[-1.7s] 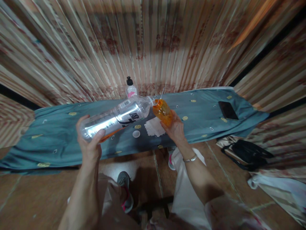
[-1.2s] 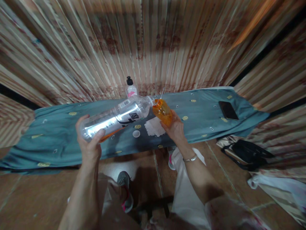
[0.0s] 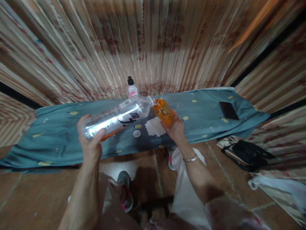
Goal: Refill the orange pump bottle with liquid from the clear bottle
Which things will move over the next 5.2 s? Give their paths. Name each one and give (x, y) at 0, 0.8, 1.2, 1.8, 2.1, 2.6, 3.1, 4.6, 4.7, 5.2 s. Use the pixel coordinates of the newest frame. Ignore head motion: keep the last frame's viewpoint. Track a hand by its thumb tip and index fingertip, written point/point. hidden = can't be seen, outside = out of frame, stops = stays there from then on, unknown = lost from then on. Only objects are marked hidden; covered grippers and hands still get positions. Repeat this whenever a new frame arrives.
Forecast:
large clear bottle with silver label: (117, 119) (119, 118) (121, 118) (123, 117) (121, 118) (121, 119) (119, 121) (115, 121) stops

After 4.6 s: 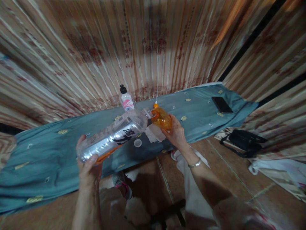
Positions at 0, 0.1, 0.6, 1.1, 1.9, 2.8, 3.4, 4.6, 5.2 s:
left hand: (99, 152)/(89, 136) (99, 152)/(93, 138) (97, 152)/(90, 137) (97, 152)/(89, 138) (97, 153)/(87, 141) (96, 153)/(86, 141) (96, 155)/(88, 143) (97, 154)/(87, 140) (97, 154)/(85, 139)

